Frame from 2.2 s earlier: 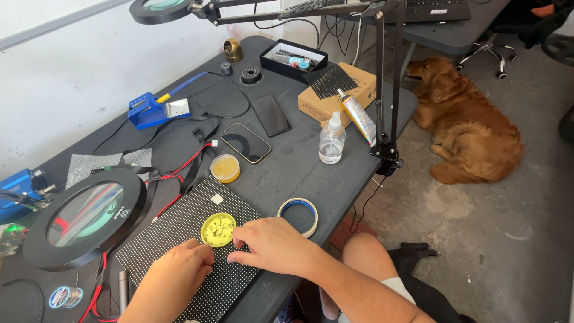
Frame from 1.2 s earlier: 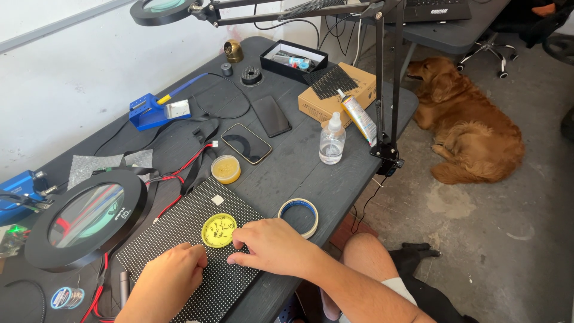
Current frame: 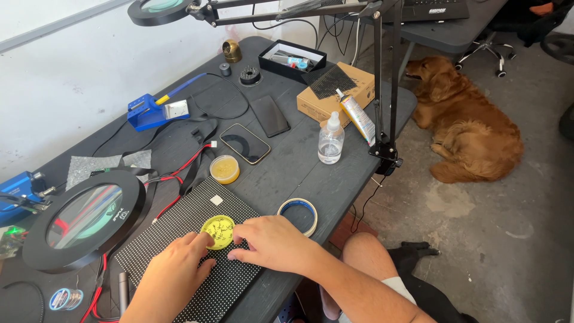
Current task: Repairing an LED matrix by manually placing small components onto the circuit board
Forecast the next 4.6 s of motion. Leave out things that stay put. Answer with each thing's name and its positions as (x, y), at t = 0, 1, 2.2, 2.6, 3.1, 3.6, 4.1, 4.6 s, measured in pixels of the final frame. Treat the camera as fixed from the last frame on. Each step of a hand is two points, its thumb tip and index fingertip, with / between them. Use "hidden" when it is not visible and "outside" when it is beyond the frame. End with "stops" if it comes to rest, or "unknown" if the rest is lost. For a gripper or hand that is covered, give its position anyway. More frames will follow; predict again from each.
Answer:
left hand: (212, 265)/(207, 249) (203, 274)/(201, 278) (204, 264)/(206, 273) (200, 268)/(200, 276) (198, 253)/(186, 260) (191, 242)/(180, 247) (182, 247)/(176, 249) (184, 287)/(183, 284)
right hand: (229, 256)/(245, 247) (229, 256)/(243, 246) (229, 257)/(243, 246) (229, 257)/(243, 246) (227, 247)/(233, 229) (225, 253)/(223, 236) (223, 253)/(220, 240) (225, 276)/(223, 268)

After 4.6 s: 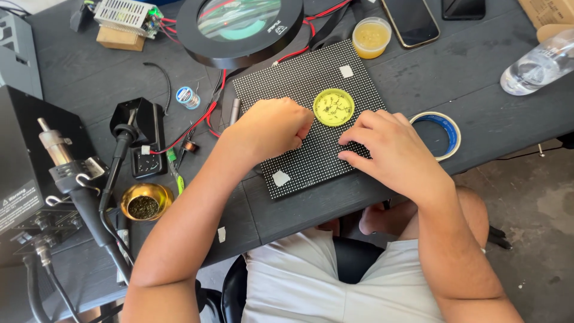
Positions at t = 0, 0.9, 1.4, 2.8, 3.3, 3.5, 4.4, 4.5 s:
left hand: (296, 142)/(296, 139) (292, 155)/(290, 150) (287, 155)/(289, 150) (281, 139)/(284, 136) (280, 139)/(284, 136) (282, 139)/(284, 136) (265, 113)/(276, 118) (266, 112)/(277, 118)
right hand: (344, 155)/(345, 146) (318, 179)/(326, 178) (317, 168)/(329, 173) (315, 175)/(314, 167) (310, 161)/(315, 163) (309, 161)/(317, 163) (345, 115)/(340, 111) (342, 121)/(337, 119)

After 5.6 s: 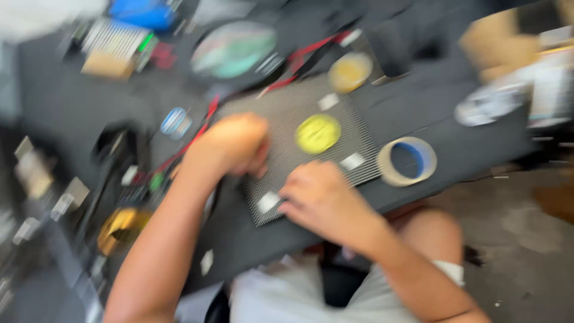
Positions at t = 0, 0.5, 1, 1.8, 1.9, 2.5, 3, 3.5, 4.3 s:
left hand: (262, 171)/(254, 166) (271, 182)/(270, 181) (273, 174)/(273, 177) (280, 171)/(276, 168) (280, 171)/(276, 169) (292, 192)/(288, 186) (295, 202)/(292, 195) (288, 198)/(286, 192) (276, 177)/(272, 177)
right hand: (280, 207)/(286, 198) (291, 200)/(300, 196) (292, 193)/(302, 194) (297, 190)/(304, 195) (298, 191)/(304, 193) (343, 143)/(347, 143) (336, 144)/(342, 144) (306, 211)/(317, 199) (297, 208)/(307, 206)

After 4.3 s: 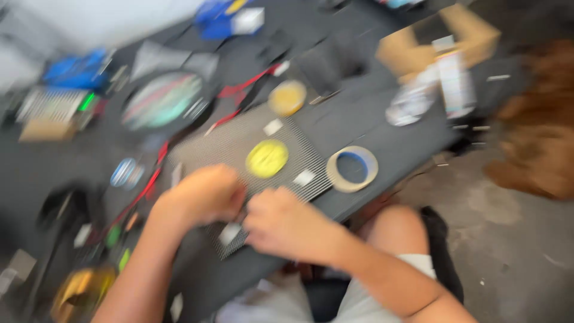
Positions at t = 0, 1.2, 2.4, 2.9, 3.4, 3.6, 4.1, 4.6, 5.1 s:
yellow lid holding tiny components: (267, 159) (267, 159) (267, 159) (267, 159) (264, 161) (264, 162) (255, 170) (248, 182) (252, 179)
left hand: (227, 209)/(225, 210) (249, 257)/(239, 251) unknown
right hand: (249, 236)/(259, 232) (245, 233)/(249, 229) (276, 232)/(277, 220) (273, 199)/(282, 163) (266, 198)/(276, 149) (265, 197)/(275, 151) (260, 193)/(266, 156) (254, 202)/(257, 166) (258, 200)/(261, 164)

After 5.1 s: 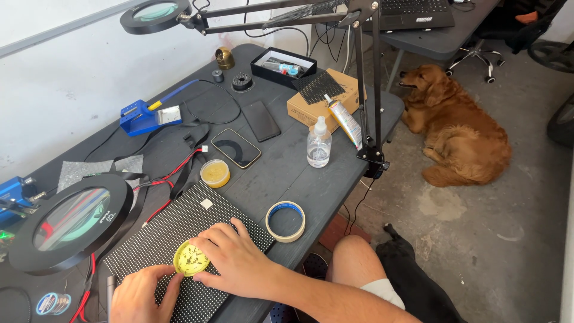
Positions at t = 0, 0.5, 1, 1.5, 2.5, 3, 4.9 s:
left hand: (179, 276)/(171, 269) (175, 287)/(167, 281) (183, 295)/(177, 289) (189, 304)/(183, 305) (179, 310)/(184, 314) (171, 308)/(176, 308) (157, 311)/(149, 320)
right hand: (197, 277)/(192, 241) (190, 295)/(190, 274) (191, 308)/(206, 296) (191, 307)/(206, 299) (193, 309)/(196, 311) (189, 314)/(188, 315) (186, 319)/(192, 321)

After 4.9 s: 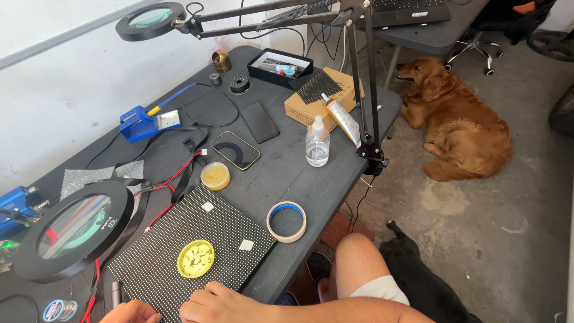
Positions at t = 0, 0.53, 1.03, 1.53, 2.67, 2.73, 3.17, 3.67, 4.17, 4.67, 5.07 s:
right hand: (189, 322)/outside outside (186, 317)/(195, 322) (189, 316)/outside (191, 317)/outside outside (204, 260)/(207, 259) (208, 250)/(212, 248) (209, 254)/(213, 254) (207, 262)/(211, 262) (203, 263)/(209, 262)

